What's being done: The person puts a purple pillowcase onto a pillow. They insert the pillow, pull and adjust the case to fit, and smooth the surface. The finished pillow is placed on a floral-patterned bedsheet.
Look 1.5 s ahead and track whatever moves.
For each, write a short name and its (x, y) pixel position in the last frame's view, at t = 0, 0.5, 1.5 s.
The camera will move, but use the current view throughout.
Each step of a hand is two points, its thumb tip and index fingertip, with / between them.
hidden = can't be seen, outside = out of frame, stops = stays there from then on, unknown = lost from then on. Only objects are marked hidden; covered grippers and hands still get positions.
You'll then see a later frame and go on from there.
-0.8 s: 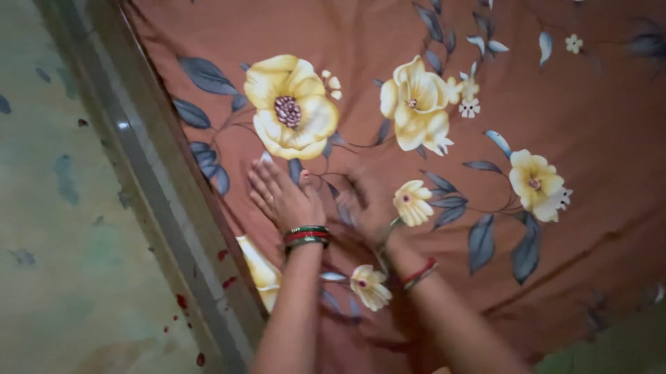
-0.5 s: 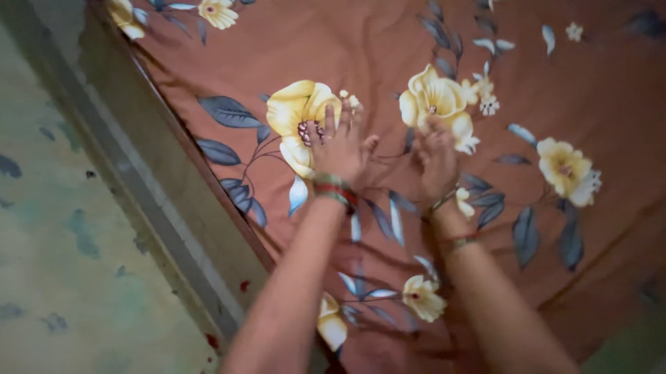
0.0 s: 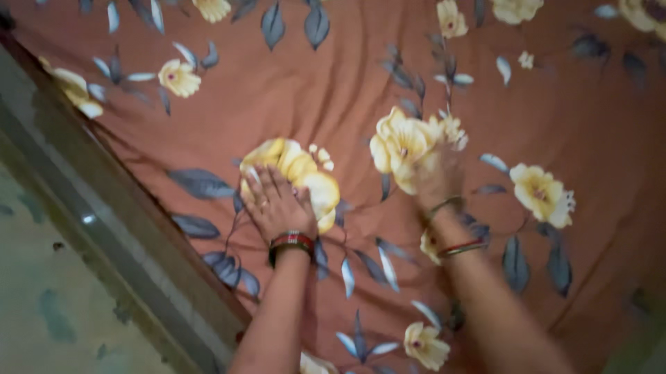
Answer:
brown floral bedsheet: (380, 171) (371, 149) (353, 105)
left hand: (305, 186)/(268, 163) (305, 182)/(274, 157) (257, 59)/(223, 33)
right hand: (402, 156)/(431, 129) (317, 192)/(311, 156) (319, 165)/(316, 127)

